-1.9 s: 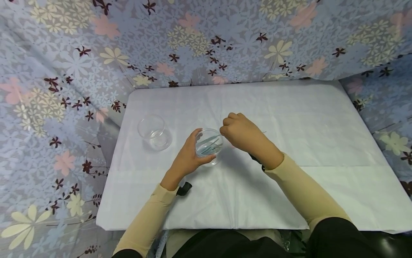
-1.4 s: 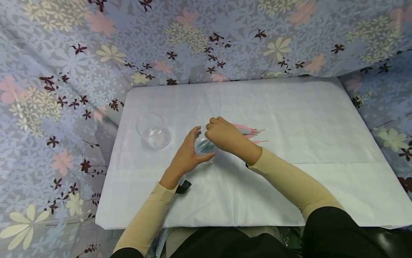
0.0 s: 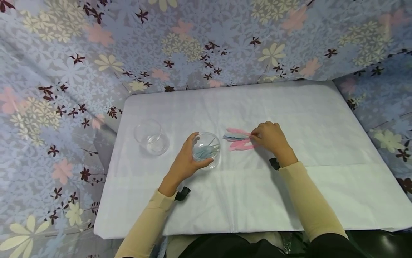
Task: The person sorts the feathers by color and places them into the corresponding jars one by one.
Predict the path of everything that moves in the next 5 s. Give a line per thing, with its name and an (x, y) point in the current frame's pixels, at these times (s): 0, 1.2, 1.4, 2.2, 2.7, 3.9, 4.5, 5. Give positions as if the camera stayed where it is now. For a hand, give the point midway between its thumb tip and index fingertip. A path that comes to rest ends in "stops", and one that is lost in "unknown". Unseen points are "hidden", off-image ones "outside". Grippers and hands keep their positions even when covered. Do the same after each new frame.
pale blue feather: hidden hidden hidden (237, 135) (239, 130) (220, 135) (230, 124) (234, 126)
right hand: (255, 138) (259, 128) (257, 127) (259, 138) (259, 135) (245, 133) (250, 130) (246, 129)

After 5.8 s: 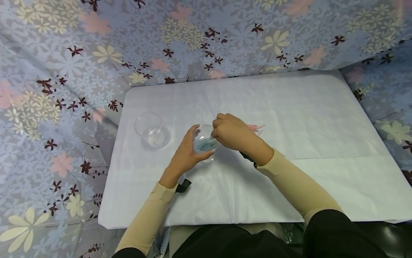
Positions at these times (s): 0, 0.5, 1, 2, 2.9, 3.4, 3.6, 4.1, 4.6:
bright blue feather: (236, 130) (236, 130) (236, 130) (236, 130) (234, 124) (225, 120) (208, 121) (194, 136) (195, 139)
right hand: (220, 138) (216, 139) (216, 134) (256, 131) (257, 130) (254, 126) (246, 126) (227, 130) (215, 134)

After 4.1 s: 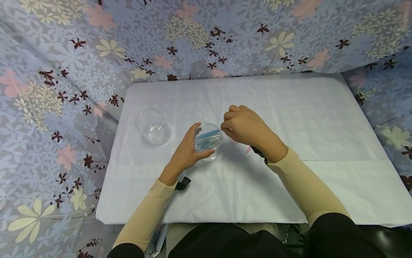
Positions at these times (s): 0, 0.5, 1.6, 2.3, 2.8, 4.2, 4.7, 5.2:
clear plastic jar for blue feathers: (208, 140) (206, 141) (204, 135) (191, 123) (188, 121) stops
clear plastic jar for pink feathers: (153, 126) (153, 126) (153, 126) (153, 126) (153, 126) (186, 145) (210, 144) (212, 146)
pink feather: (248, 150) (248, 150) (248, 150) (248, 150) (248, 150) (248, 150) (248, 150) (246, 142)
left hand: (213, 137) (213, 137) (208, 131) (194, 116) (175, 116) (189, 146) (213, 145) (214, 145)
right hand: (229, 130) (218, 133) (232, 117) (273, 106) (272, 109) (264, 135) (263, 134) (265, 138)

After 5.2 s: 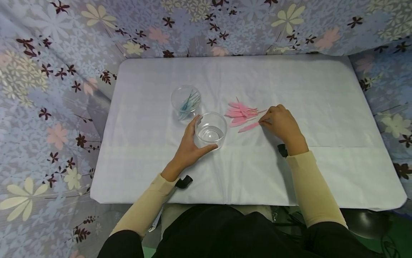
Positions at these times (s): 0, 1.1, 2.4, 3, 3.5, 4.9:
pink feather: (248, 128) (247, 125) (219, 120) (208, 130) (210, 134) (210, 134)
right hand: (265, 124) (265, 125) (238, 115) (219, 123) (245, 103) (268, 115)

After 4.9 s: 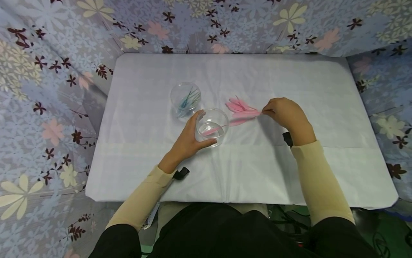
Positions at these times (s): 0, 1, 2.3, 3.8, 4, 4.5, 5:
pink feather: (244, 115) (210, 126) (212, 129) hidden hidden hidden hidden
pink feather: (238, 122) (238, 122) (238, 122) (244, 111) (224, 119) (213, 129) (212, 130)
right hand: (268, 114) (230, 122) (241, 107) (258, 111) (251, 114) (228, 123) (225, 123)

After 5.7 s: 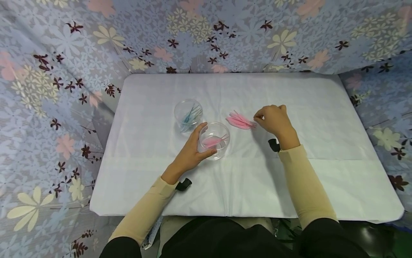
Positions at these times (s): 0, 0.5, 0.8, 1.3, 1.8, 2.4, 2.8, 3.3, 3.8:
pink feather: hidden hidden hidden (239, 119) (239, 119) (239, 121) (233, 113) (220, 137) (212, 142)
right hand: (258, 119) (253, 121) (254, 120) (257, 122) (256, 123) (258, 122) (253, 117) (236, 131) (223, 138)

